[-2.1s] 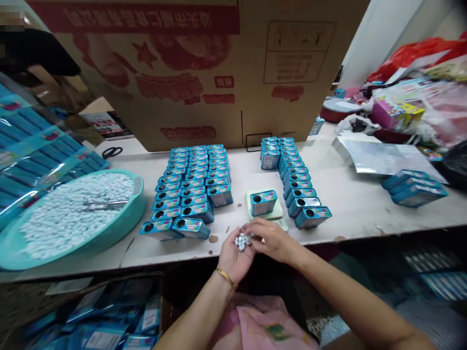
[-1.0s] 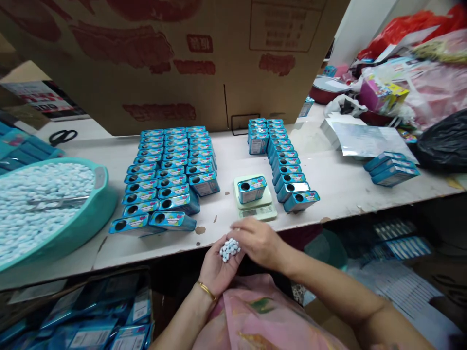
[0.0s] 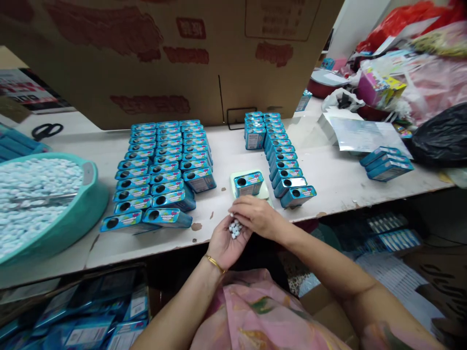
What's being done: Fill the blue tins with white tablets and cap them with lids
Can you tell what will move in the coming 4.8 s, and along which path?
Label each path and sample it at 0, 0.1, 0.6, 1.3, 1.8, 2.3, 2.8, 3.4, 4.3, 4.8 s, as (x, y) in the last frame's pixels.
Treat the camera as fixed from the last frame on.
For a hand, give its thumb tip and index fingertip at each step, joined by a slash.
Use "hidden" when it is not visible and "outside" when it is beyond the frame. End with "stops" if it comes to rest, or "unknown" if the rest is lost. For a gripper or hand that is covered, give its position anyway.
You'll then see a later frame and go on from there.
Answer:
blue tin: (248, 184) (248, 184) (248, 184) (248, 184) (248, 184) (248, 184) (248, 184) (241, 187) (201, 188) (201, 188)
blue tin: (255, 139) (255, 139) (255, 139) (255, 139) (255, 139) (255, 139) (255, 139) (255, 139) (249, 136) (241, 185)
handful of white tablets: (235, 228) (236, 223) (235, 234) (237, 238) (232, 250) (238, 254) (235, 246) (222, 251) (197, 256) (213, 257)
left hand: (234, 215)/(237, 211) (234, 211)/(239, 207) (236, 220)/(242, 217) (237, 224)/(244, 221) (234, 233)/(241, 229) (241, 237)/(247, 235) (235, 231)/(244, 227) (222, 236)/(231, 232) (198, 243)/(205, 235) (215, 244)/(222, 237)
right hand: (236, 214)/(230, 213) (237, 195)/(230, 194) (241, 180)/(234, 178) (248, 180)/(241, 179) (242, 250)/(231, 240) (248, 253)/(240, 248) (249, 207)/(241, 206) (245, 186)/(239, 176) (251, 132)/(251, 135) (247, 187)/(243, 186)

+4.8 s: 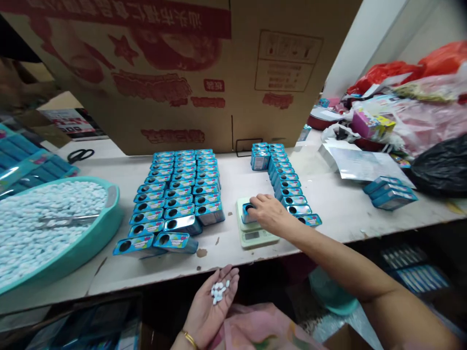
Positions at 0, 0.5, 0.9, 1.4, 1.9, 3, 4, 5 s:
blue tin: (250, 212) (256, 210) (256, 210) (256, 210) (233, 232) (258, 208) stops
handful of white tablets: (220, 290) (218, 296) (227, 293) (219, 271) (221, 246) (226, 251) (242, 289) (224, 262)
left hand: (222, 275)/(229, 267) (218, 278)/(228, 268) (227, 275)/(236, 266) (217, 255)/(226, 247) (220, 233)/(225, 228) (224, 240)/(228, 234) (244, 273)/(248, 269) (223, 251)/(229, 244)
right hand: (255, 214)/(251, 213) (279, 220)/(274, 214) (247, 294)/(239, 284) (261, 215)/(262, 198) (235, 245)/(219, 242) (261, 213)/(264, 199) (250, 284)/(245, 281) (264, 219)/(274, 201)

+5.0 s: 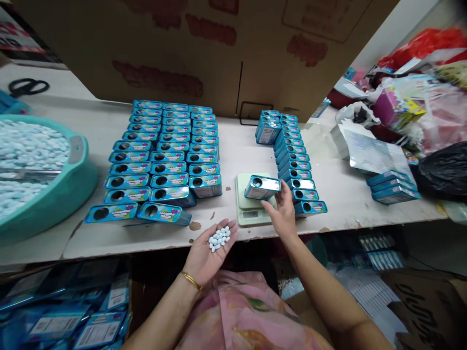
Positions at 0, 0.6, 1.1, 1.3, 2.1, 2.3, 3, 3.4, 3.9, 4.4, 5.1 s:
blue tin: (263, 188) (237, 203) (254, 189) (261, 187) stops
handful of white tablets: (219, 238) (223, 218) (222, 217) (220, 227) (230, 266) (230, 266) (229, 264) (232, 260) (229, 260) (232, 268) (234, 257)
left hand: (219, 228)/(226, 221) (224, 204)/(233, 199) (218, 207)/(223, 204) (218, 215)/(223, 212) (235, 250)/(237, 251) (235, 250)/(239, 250) (233, 250)/(238, 247) (234, 246)/(241, 241) (230, 248)/(239, 240) (237, 252)/(242, 250) (236, 244)/(244, 240)
right hand: (268, 200)/(282, 182) (243, 227)/(225, 223) (265, 195)/(265, 182) (269, 192)/(274, 178) (239, 268)/(234, 263) (240, 269)/(233, 263) (241, 261)/(234, 262) (252, 242)/(243, 242) (271, 186)/(262, 181) (243, 269)/(236, 261) (250, 259)/(244, 258)

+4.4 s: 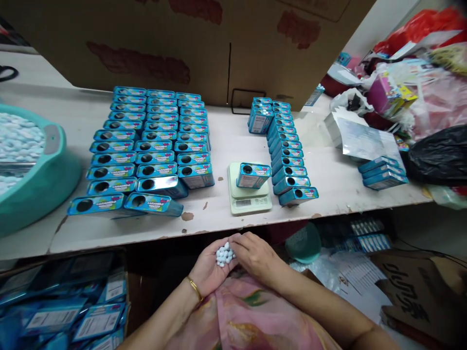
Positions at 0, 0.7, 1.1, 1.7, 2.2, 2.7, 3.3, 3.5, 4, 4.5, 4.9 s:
blue tin: (253, 175) (253, 175) (253, 175) (253, 175) (251, 175) (249, 179) (200, 185) stops
handful of white tablets: (225, 255) (227, 244) (222, 238) (208, 255) (199, 256) (220, 230) (195, 238) (200, 234) (194, 227) (193, 226) (200, 235)
left hand: (229, 240)/(234, 237) (228, 232)/(236, 227) (222, 226)/(231, 219) (214, 242)/(217, 240) (203, 243)/(208, 237) (222, 218)/(227, 213) (197, 226)/(201, 219) (201, 220)/(203, 214) (196, 211)/(197, 208) (191, 214)/(197, 206) (199, 224)/(205, 216)
right hand: (235, 255)/(228, 248) (241, 245)/(236, 245) (258, 173)/(249, 172) (264, 193)/(265, 173) (250, 192)/(251, 170) (259, 194)/(245, 190) (214, 203)/(203, 204) (210, 225)/(203, 222) (201, 220)/(200, 218) (199, 187)/(192, 183) (297, 199)/(297, 189)

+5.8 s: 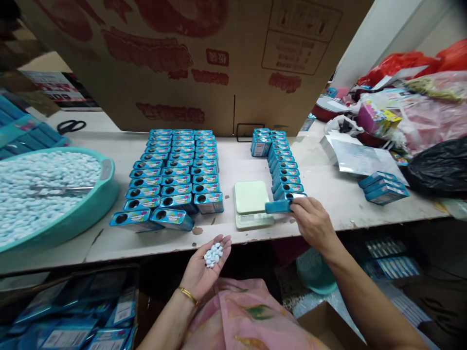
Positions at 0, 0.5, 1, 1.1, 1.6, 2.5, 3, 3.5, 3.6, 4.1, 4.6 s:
blue tin: (279, 206) (249, 194) (255, 192) (255, 192) (255, 192) (255, 192) (255, 192) (255, 192) (255, 192) (255, 192) (251, 194)
handful of white tablets: (213, 255) (215, 255) (225, 263) (227, 262) (230, 251) (231, 253) (228, 255) (220, 261) (221, 261) (234, 265) (228, 260)
left hand: (214, 243)/(220, 236) (216, 243)/(223, 235) (229, 248)/(233, 245) (230, 248)/(234, 245) (234, 238)/(236, 235) (232, 241)/(239, 235) (229, 244)/(235, 239) (223, 249)/(229, 243) (224, 249)/(230, 243) (240, 253)/(243, 248) (232, 248)/(237, 240)
right hand: (295, 213)/(291, 213) (248, 203)/(243, 199) (238, 262)/(232, 259) (239, 260)/(234, 258) (242, 249)/(237, 246) (251, 190)/(246, 188) (276, 183)/(269, 182) (274, 191)/(273, 178) (268, 193)/(267, 179) (243, 257)/(242, 255) (257, 192)/(253, 187)

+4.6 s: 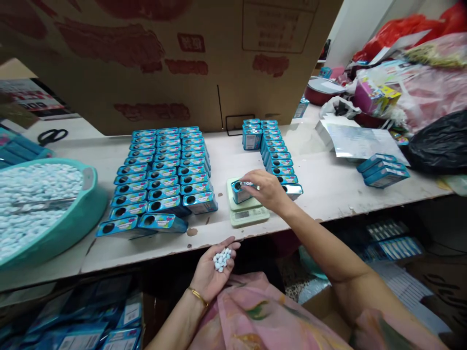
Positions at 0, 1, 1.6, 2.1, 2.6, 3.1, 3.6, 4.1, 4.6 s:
blue tin: (242, 191) (202, 213) stops
blue tin: (293, 192) (280, 190) (243, 193) (245, 191) stops
handful of white tablets: (223, 260) (209, 257) (215, 261) (220, 267) (225, 262) (223, 256) (220, 257) (225, 266) (227, 263)
left hand: (225, 248)/(231, 238) (213, 246)/(217, 237) (217, 248)/(223, 240) (225, 246)/(232, 243) (228, 245)/(233, 242) (225, 238)/(235, 232) (222, 240)/(231, 233) (230, 245)/(242, 237) (229, 248)/(236, 241)
right hand: (245, 188)/(241, 183) (284, 196)/(281, 192) (245, 193)/(240, 192) (229, 266)/(224, 260) (235, 262)/(228, 257) (243, 199)/(236, 197) (236, 221)/(228, 219) (233, 267)/(229, 265) (257, 202)/(254, 189)

